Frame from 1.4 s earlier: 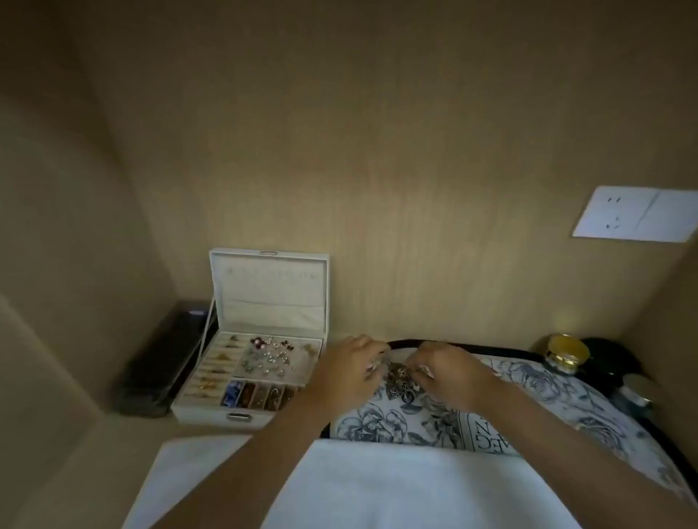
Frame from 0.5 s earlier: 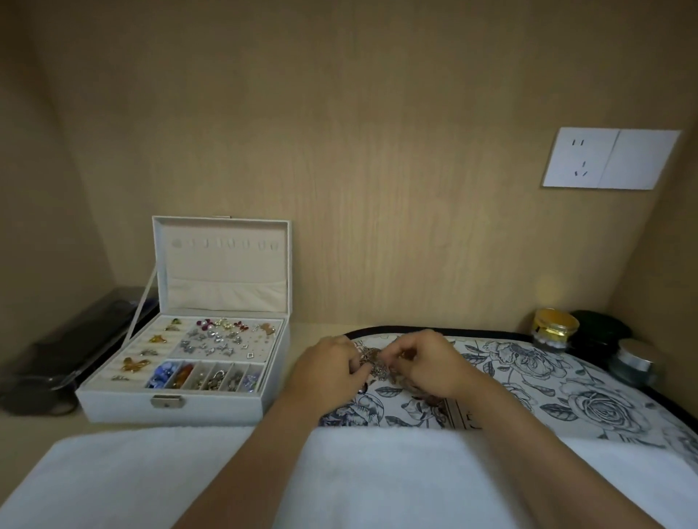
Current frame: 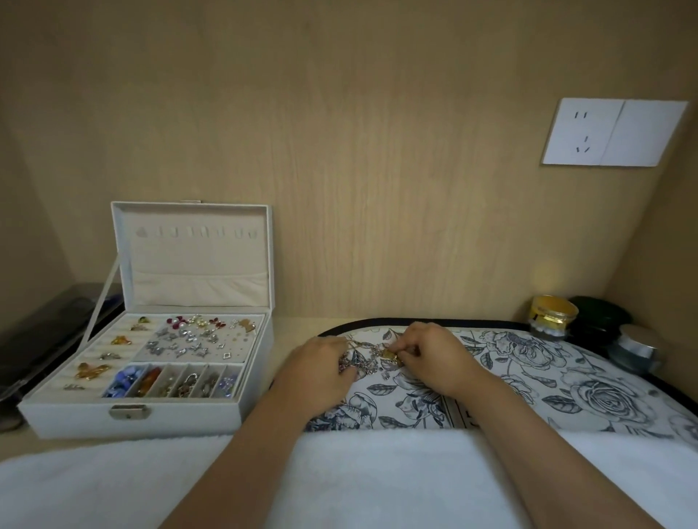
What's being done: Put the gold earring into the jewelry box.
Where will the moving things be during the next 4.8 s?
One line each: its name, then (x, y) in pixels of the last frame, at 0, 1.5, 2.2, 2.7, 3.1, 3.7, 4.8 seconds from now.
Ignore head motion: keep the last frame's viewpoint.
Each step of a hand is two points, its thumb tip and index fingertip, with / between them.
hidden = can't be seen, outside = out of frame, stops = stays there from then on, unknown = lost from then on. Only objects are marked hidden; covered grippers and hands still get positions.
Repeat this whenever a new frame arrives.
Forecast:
thin gold chain with pendant: hidden hidden (398, 381) (406, 391) (406, 391) (403, 394) (416, 394)
thin gold chain with pendant: (386, 353) (411, 361) (414, 356) (419, 355) (423, 353) (427, 357) (430, 361)
left hand: (351, 363)/(345, 353) (396, 368)/(413, 366) (401, 368)/(392, 358) (408, 373)/(405, 336) (400, 355)/(399, 330) (409, 362)/(417, 335) (412, 328)/(410, 343)
right hand: (398, 353)/(386, 349) (420, 356)/(411, 359) (430, 345)/(429, 345) (421, 360)/(407, 336) (432, 358)/(425, 350) (442, 334)/(438, 340) (458, 338)/(447, 349)

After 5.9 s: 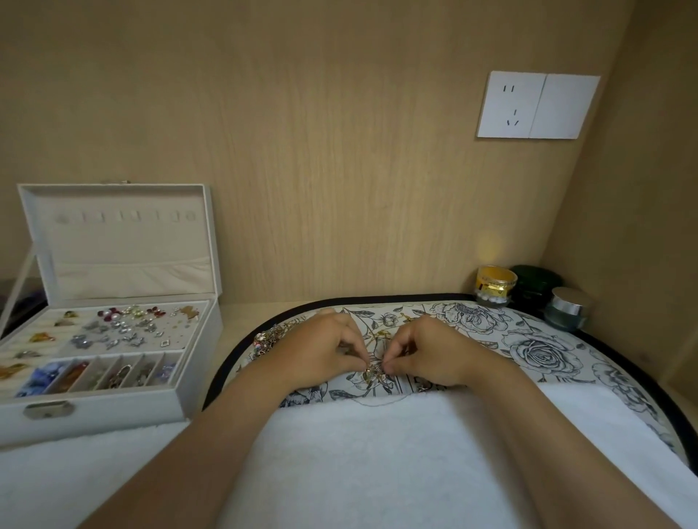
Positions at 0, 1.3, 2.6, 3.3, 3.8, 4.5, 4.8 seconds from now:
thin gold chain with pendant: (372, 375) (355, 318) (351, 317) (334, 373) stops
thin gold chain with pendant: (382, 336) (382, 336) (382, 336) (377, 330) (349, 339) stops
left hand: (370, 368)/(371, 362) (334, 295)/(349, 297) (334, 305)/(337, 315) (351, 351)/(349, 370) (333, 343)/(332, 336) (356, 325)/(359, 307) (326, 272)/(329, 283)
right hand: (383, 370)/(382, 369) (389, 304)/(381, 318) (367, 367)/(368, 324) (409, 330)/(404, 342) (369, 328)/(367, 326) (372, 269)/(370, 283) (370, 290)/(369, 279)

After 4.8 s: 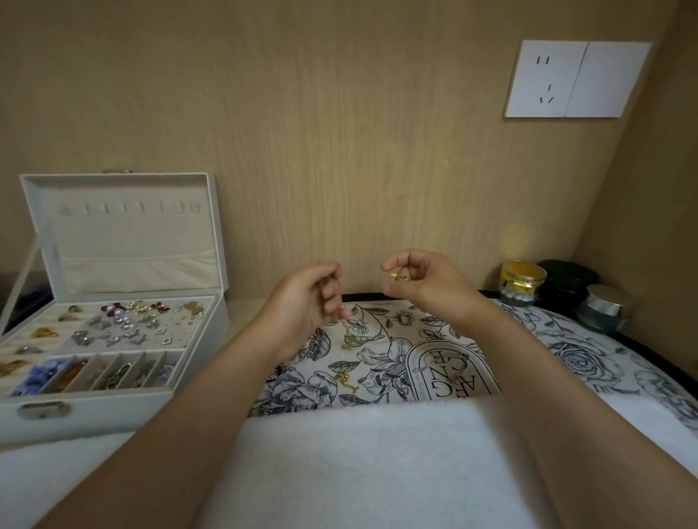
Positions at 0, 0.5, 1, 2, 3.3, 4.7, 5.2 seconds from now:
thin gold chain with pendant: (342, 377) (342, 376) (343, 376) (364, 322) (357, 302) (336, 357) (334, 343)
thin gold chain with pendant: (356, 340) (356, 340) (356, 340) (356, 340) (381, 320) (402, 310) (402, 310)
left hand: (336, 267)/(339, 279) (342, 272)/(337, 273) (348, 316)/(362, 288) (351, 282)/(358, 296) (323, 277)/(338, 288) (348, 277)/(359, 290) (313, 251)/(315, 266)
right hand: (383, 287)/(383, 274) (393, 265)/(389, 297) (422, 277)/(405, 284) (377, 330)/(379, 336) (373, 334)/(372, 317) (374, 262)/(370, 278) (318, 226)/(317, 244)

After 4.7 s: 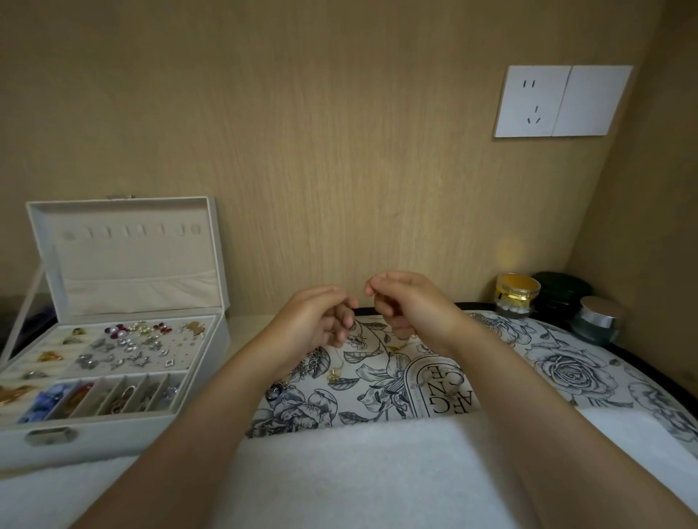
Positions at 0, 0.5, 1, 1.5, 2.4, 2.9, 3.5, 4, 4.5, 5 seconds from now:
thin gold chain with pendant: (336, 375) (321, 364) (135, 287) outside outside outside outside outside outside outside
left hand: (346, 296)/(357, 309) (311, 273)/(314, 288) (107, 215)/(114, 225) (27, 229)/(13, 260) (36, 230)/(19, 254) (45, 246)/(58, 255) (48, 263)/(63, 255) (75, 278)/(79, 290) (55, 270)/(69, 264) (73, 290)/(84, 270)
right hand: (371, 281)/(367, 297) (316, 249)/(315, 267) (145, 209)/(151, 217) (58, 213)/(70, 222) (76, 220)/(80, 227) (65, 260)/(64, 281) (68, 269)/(60, 292) (71, 250)/(60, 263) (54, 283)/(60, 310) (71, 229)/(71, 252)

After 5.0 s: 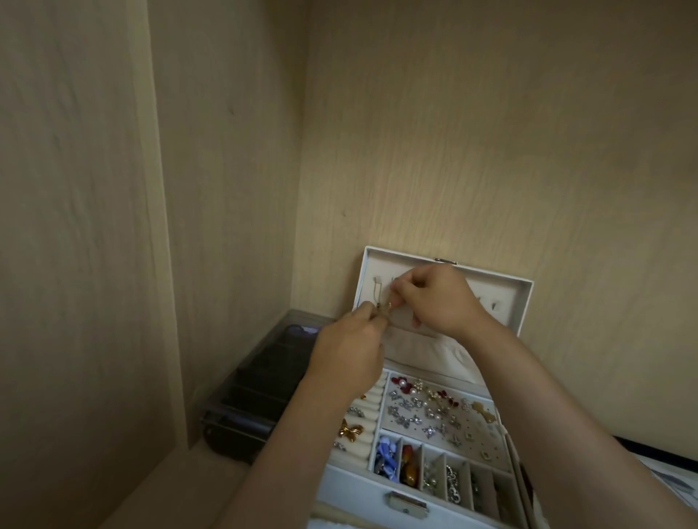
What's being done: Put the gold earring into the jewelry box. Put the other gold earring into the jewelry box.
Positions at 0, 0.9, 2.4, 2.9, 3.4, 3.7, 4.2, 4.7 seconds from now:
thin gold chain with pendant: hidden hidden hidden outside outside outside outside (632, 461)
left hand: (385, 335)/(390, 316) (390, 329)/(392, 315) outside outside outside outside outside (633, 352)/(626, 364)
right hand: (398, 279)/(395, 300) (394, 337)/(385, 332) outside outside outside outside outside (640, 348)/(628, 368)

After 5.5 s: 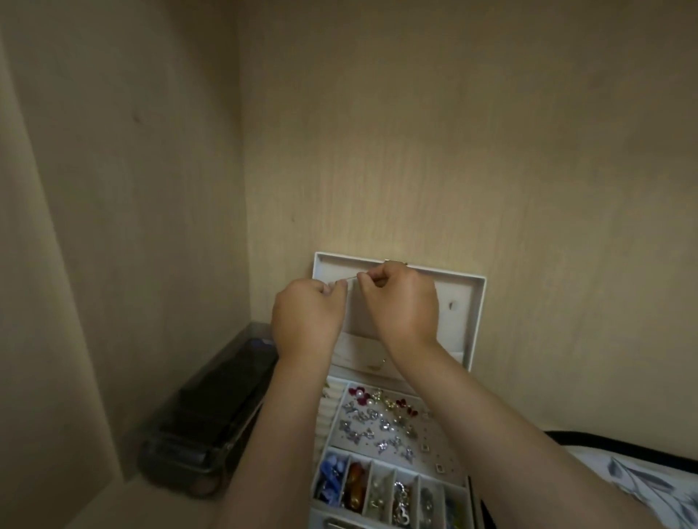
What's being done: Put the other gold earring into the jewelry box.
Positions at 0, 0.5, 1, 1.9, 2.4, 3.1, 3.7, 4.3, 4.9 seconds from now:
thin gold chain with pendant: (382, 361) (350, 297) (346, 298) (344, 296) (345, 299) (345, 299) (352, 303) stops
left hand: (340, 276)/(337, 313) (342, 293)/(339, 317) (343, 311)/(354, 310) (363, 314)/(368, 318) (341, 331)/(347, 317) (342, 336)/(344, 330) (517, 359)/(516, 341) outside outside
right hand: (366, 270)/(366, 278) (360, 296)/(360, 302) (346, 349)/(353, 333) (368, 339)/(362, 352) (361, 299)/(357, 313) (349, 326)/(340, 324) (542, 390)/(531, 385) outside outside

